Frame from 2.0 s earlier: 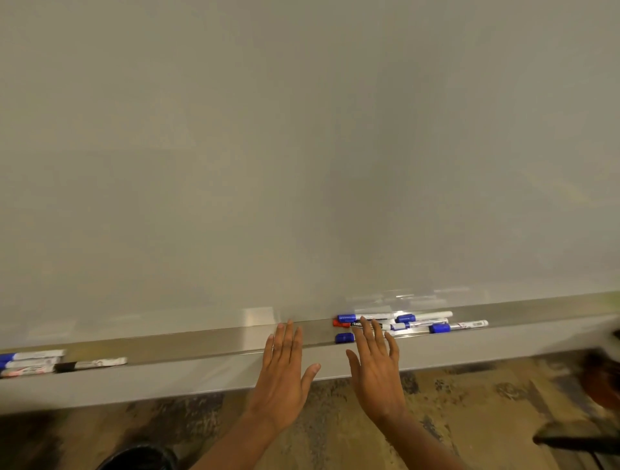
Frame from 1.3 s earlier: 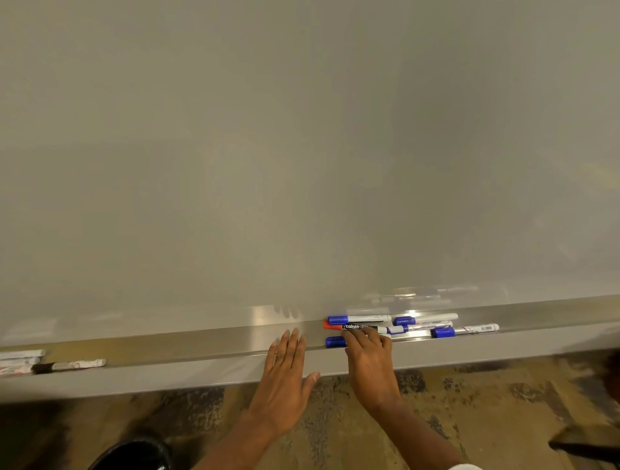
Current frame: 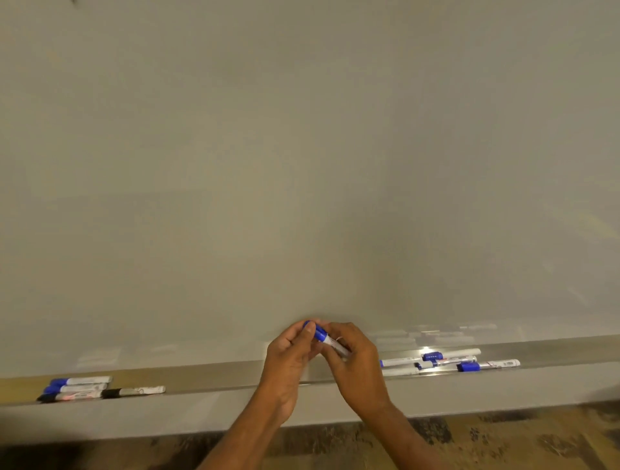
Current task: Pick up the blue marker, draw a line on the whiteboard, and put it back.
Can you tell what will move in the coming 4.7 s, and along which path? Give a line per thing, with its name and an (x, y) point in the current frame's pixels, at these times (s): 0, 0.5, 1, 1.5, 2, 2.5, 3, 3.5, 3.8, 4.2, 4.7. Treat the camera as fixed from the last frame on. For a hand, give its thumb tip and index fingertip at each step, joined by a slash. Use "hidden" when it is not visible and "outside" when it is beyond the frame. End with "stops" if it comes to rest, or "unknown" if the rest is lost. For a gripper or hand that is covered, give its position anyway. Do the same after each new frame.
blue marker with black label: (331, 342) (272, 331) (215, 302) (62, 48) outside outside (4, 5) outside outside (28, 65) outside
left hand: (313, 329)/(322, 327) (248, 277)/(272, 281) (160, 208)/(199, 209) outside outside outside outside outside outside outside outside
right hand: (320, 343)/(318, 325) (257, 288)/(247, 329) (201, 239)/(185, 294) (56, 11)/outside unknown

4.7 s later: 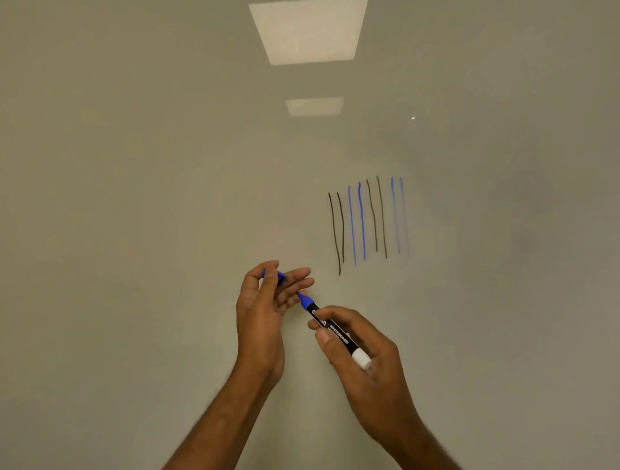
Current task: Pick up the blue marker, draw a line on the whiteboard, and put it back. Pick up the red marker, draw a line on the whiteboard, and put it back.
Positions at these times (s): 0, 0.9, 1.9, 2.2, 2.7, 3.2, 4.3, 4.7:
blue marker with black label: (334, 331) (301, 361) outside outside outside outside hidden hidden
left hand: (267, 270)/(281, 263) (264, 314)/(282, 304) outside/(305, 438) outside outside outside outside outside
right hand: (320, 334)/(315, 317) (289, 357)/(279, 340) outside outside outside outside outside outside

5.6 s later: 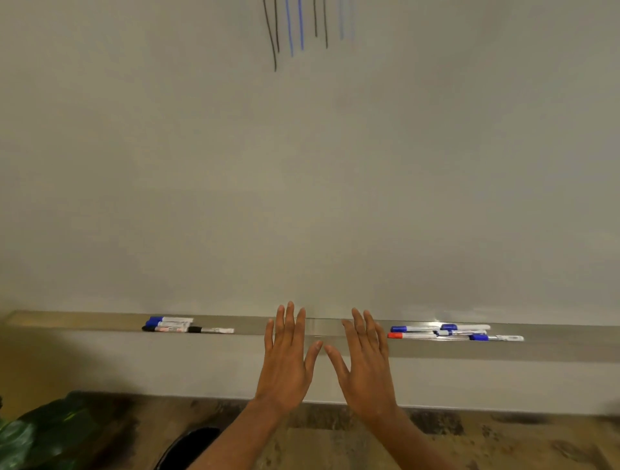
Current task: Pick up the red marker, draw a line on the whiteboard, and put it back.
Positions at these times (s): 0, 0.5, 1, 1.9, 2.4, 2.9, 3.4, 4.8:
red marker: (412, 335) (412, 335) (412, 335) (403, 341) (399, 339) (392, 322) (366, 287) (330, 219)
left hand: (318, 341)/(301, 309) (344, 335)/(332, 308) (377, 335)/(360, 314) (385, 344)/(373, 322) (383, 342)/(372, 322) (374, 319)/(368, 311) (364, 271)/(369, 270) (253, 141)/(262, 131)
right hand: (328, 348)/(347, 315) (377, 340)/(390, 324) (405, 351)/(407, 335) (402, 349)/(399, 333) (396, 344)/(393, 331) (392, 317)/(389, 312) (369, 280)/(365, 272) (319, 184)/(316, 167)

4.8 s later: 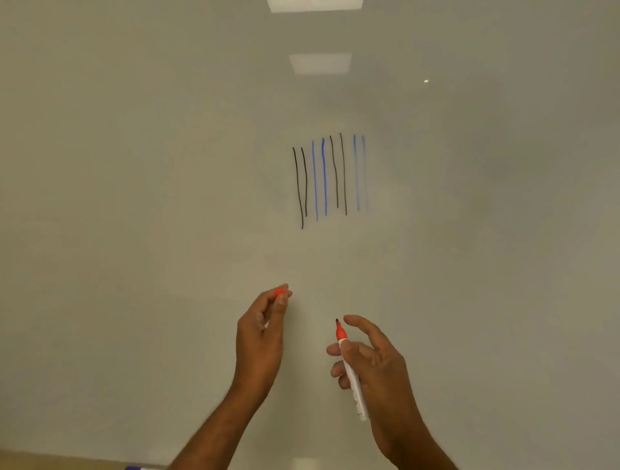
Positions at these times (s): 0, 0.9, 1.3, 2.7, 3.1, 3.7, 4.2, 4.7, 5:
red marker: (352, 370) (305, 215) (293, 182) (281, 192) (291, 258) (285, 264) (288, 279) (283, 297) (273, 316)
left hand: (282, 295)/(291, 286) (259, 205)/(261, 187) (264, 197)/(263, 176) (264, 195)/(261, 176) (264, 196)/(260, 177) (234, 211)/(240, 199) (256, 245)/(268, 232) (251, 267)/(261, 255) (242, 293)/(255, 282)
right hand: (343, 340)/(340, 322) (286, 202)/(292, 196) (276, 173)/(286, 160) (265, 183)/(278, 167) (279, 246)/(287, 235) (269, 266)/(272, 249) (276, 273)/(271, 259) (276, 289)/(267, 278) (267, 317)/(266, 307)

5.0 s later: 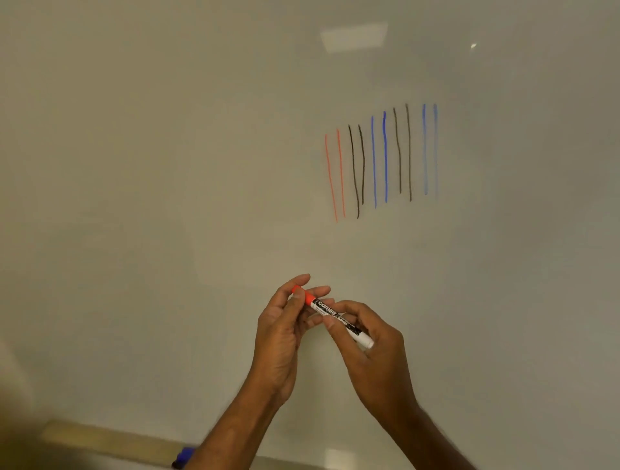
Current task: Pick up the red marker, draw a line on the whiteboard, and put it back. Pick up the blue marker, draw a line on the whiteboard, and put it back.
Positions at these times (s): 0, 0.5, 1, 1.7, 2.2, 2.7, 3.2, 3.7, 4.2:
red marker: (332, 317) (288, 411) (264, 451) (247, 469) stops
left hand: (296, 290)/(309, 278) (258, 397)/(266, 388) outside/(217, 449) outside outside/(219, 466) outside/(256, 462) outside/(332, 457) outside outside
right hand: (329, 320)/(327, 308) (295, 419)/(294, 416) (274, 459)/(273, 455) outside/(257, 465) outside outside/(283, 459) outside/(387, 465) outside outside

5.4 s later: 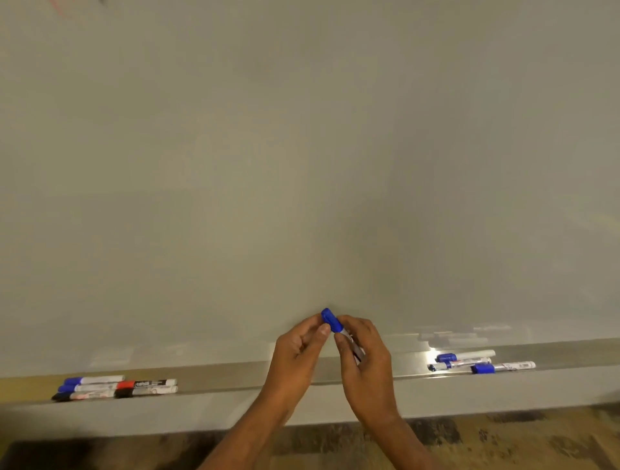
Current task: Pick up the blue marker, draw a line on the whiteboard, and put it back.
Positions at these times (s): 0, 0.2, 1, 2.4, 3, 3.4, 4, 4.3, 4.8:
blue marker with black label: (343, 334) (320, 316) (234, 264) outside outside outside (75, 7) outside (115, 123)
left hand: (328, 327)/(335, 314) (304, 307)/(317, 294) (154, 220)/(213, 223) outside outside outside outside outside outside
right hand: (341, 335)/(336, 317) (315, 318)/(310, 296) (164, 228)/(143, 303) outside outside outside outside outside outside

